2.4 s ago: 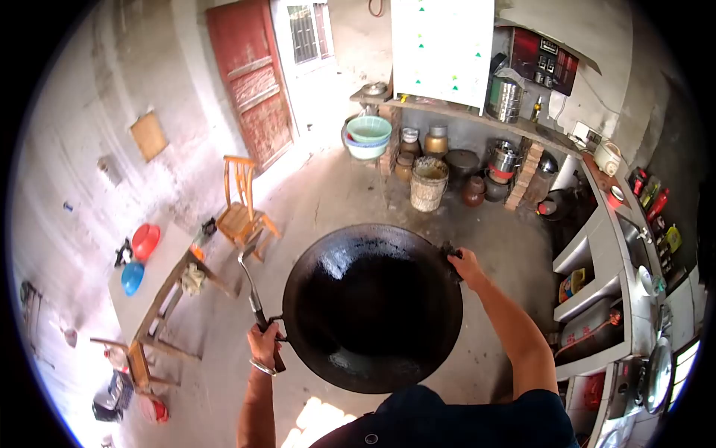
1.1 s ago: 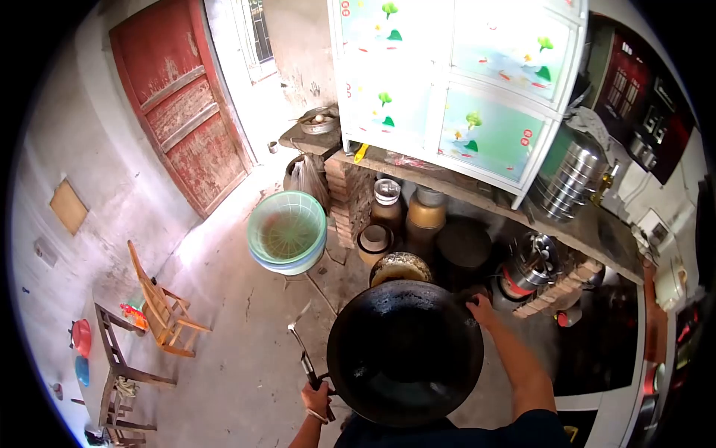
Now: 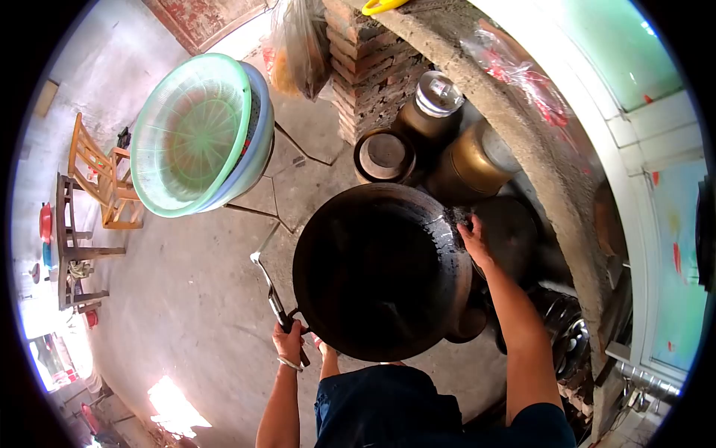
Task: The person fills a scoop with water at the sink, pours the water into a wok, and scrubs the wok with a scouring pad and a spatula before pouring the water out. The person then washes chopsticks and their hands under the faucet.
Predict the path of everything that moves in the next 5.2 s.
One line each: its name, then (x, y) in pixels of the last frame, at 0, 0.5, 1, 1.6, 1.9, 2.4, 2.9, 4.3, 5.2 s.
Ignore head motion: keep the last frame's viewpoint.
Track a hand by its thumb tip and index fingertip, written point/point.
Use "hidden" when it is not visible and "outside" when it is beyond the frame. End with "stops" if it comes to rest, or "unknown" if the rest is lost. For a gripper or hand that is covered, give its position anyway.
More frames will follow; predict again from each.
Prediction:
large black wok: (381, 272) (373, 265) (368, 264) (366, 264) (365, 268) (364, 266) (363, 264) (397, 321) (418, 344)
metal spatula with dark handle: (272, 291) (264, 288) (265, 284) (265, 285) (266, 286) (266, 286) (267, 285) (275, 327) (296, 361)
dark scouring pad: (461, 218) (456, 217) (409, 250) (403, 241) (394, 298) (429, 245) hidden (475, 260) (478, 253)
left hand: (298, 320)/(295, 322) (291, 315)/(288, 316) (291, 314)/(288, 315) (291, 316)/(289, 315) (291, 317)/(289, 317) (292, 315)/(291, 311) (291, 314)/(290, 313) (302, 354)/(301, 359) (313, 370)/(314, 373)
right hand: (458, 222)/(464, 216) (453, 226)/(458, 218) (418, 250)/(419, 249) (412, 243)/(413, 241) (402, 292)/(403, 293) (433, 253)/(434, 247) (362, 238)/(362, 237) (474, 265)/(483, 258) (484, 249)/(494, 241)

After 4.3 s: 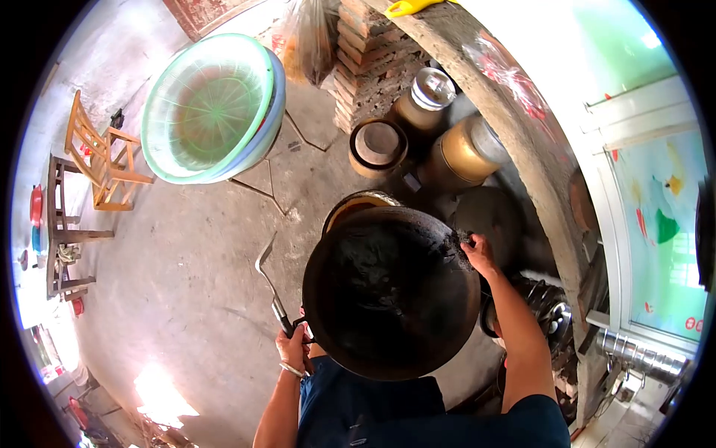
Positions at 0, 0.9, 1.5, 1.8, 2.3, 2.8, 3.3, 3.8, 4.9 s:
large black wok: (392, 292) (418, 309) (377, 255) (369, 250) stops
metal spatula with dark handle: (275, 298) (295, 332) (270, 286) (266, 276) (266, 279) (266, 275) (267, 273) (267, 274) (268, 278)
dark scouring pad: (462, 240) (466, 231) (453, 207) (441, 203) (371, 265) hidden hidden hidden hidden
left hand: (302, 324)/(300, 329) (311, 341)/(312, 345) (295, 304)/(297, 304) (292, 296)/(293, 301) (293, 298)/(293, 302) (292, 295)/(292, 300) (292, 295)/(293, 296) (292, 296)/(293, 297) (295, 300)/(293, 300)
right hand: (461, 244)/(470, 238) (472, 227)/(480, 221) (451, 211)/(460, 205) (437, 211)/(446, 204) (361, 274)/(357, 272) (368, 245)/(366, 242) (381, 245)/(380, 243) (396, 251)/(395, 249) (350, 256)/(348, 252)

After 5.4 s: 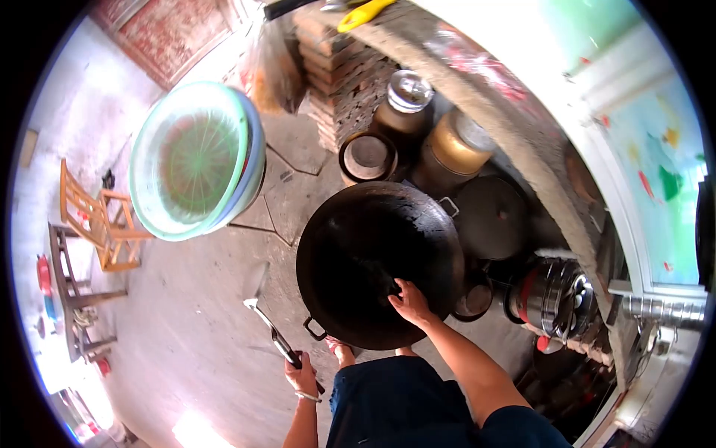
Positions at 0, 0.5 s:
metal spatula with dark handle: (273, 329) (365, 301)
left hand: (307, 353)/(304, 353) (356, 342)/(345, 333)
right hand: (392, 296)/(398, 281) (450, 340)/(452, 329)

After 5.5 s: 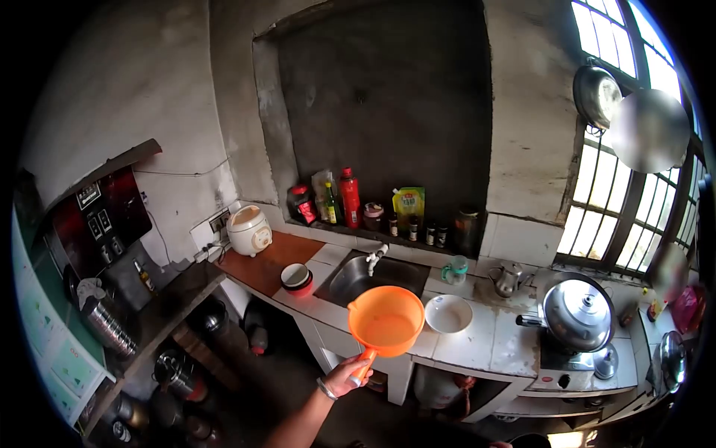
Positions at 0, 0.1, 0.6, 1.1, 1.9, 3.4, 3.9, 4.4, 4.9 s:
orange plastic water scoop: (386, 321) (377, 311) (377, 282) (371, 282) stops
left hand: (363, 353)/(371, 350) (360, 340)/(367, 340) (367, 293)/(371, 296) (366, 293)/(367, 297) (360, 295)/(361, 299) stops
right hand: (482, 436)/(479, 434) (465, 418)/(462, 417) (389, 276)/(387, 277) (356, 254)/(353, 258) (369, 286)/(367, 288) (379, 281)/(378, 283) (375, 253)/(373, 251) stops

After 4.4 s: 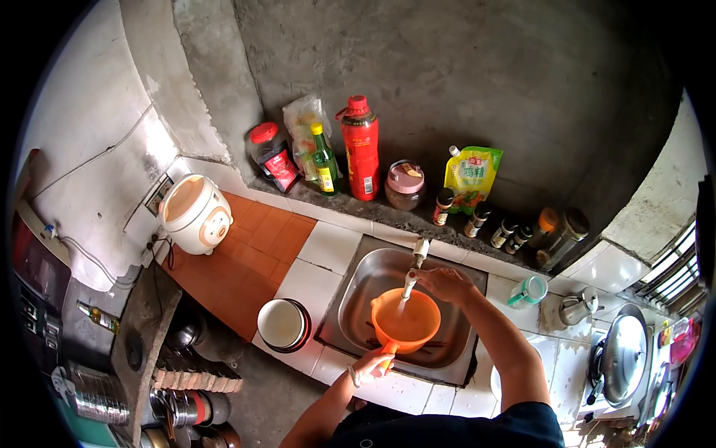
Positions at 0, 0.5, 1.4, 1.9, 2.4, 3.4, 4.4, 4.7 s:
orange plastic water scoop: (405, 320) (407, 320) (409, 320) (411, 319) (422, 343) (345, 411) outside outside
left hand: (393, 355)/(396, 352) (394, 355)/(396, 353) (394, 356)/(398, 350) (398, 359)/(401, 353) (412, 374)/(414, 370) outside/(355, 444) outside outside
right hand: (420, 282)/(414, 275) (420, 283)/(414, 274) (420, 282)/(416, 275) (420, 283)/(420, 284) (400, 293)/(397, 296) (387, 375)/(390, 369) outside (265, 418)/(270, 415)

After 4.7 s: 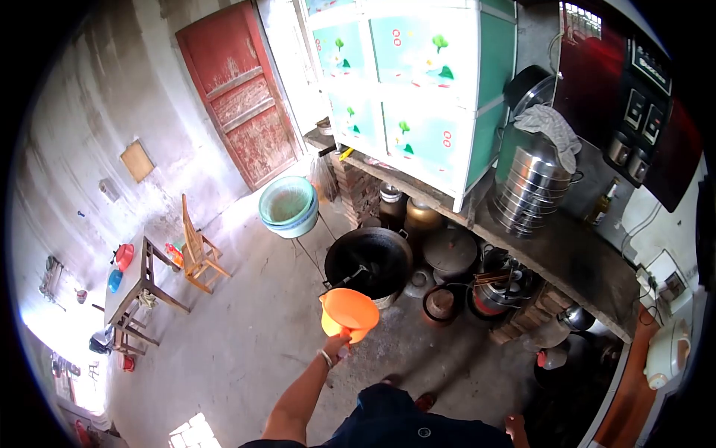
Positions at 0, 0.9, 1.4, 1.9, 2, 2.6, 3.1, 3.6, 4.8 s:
orange plastic water scoop: (349, 315) (338, 278) (337, 250) (425, 291) (469, 319) hidden hidden hidden hidden
left hand: (350, 337)/(351, 337) (341, 298)/(337, 298) (332, 282)/(328, 268) (404, 312)/(407, 313) (432, 340)/(437, 340) unknown
right hand: (504, 418)/(505, 422) (483, 429)/(483, 431) (476, 437)/(475, 440) (464, 445)/(464, 445) (470, 431)/(471, 426) unknown

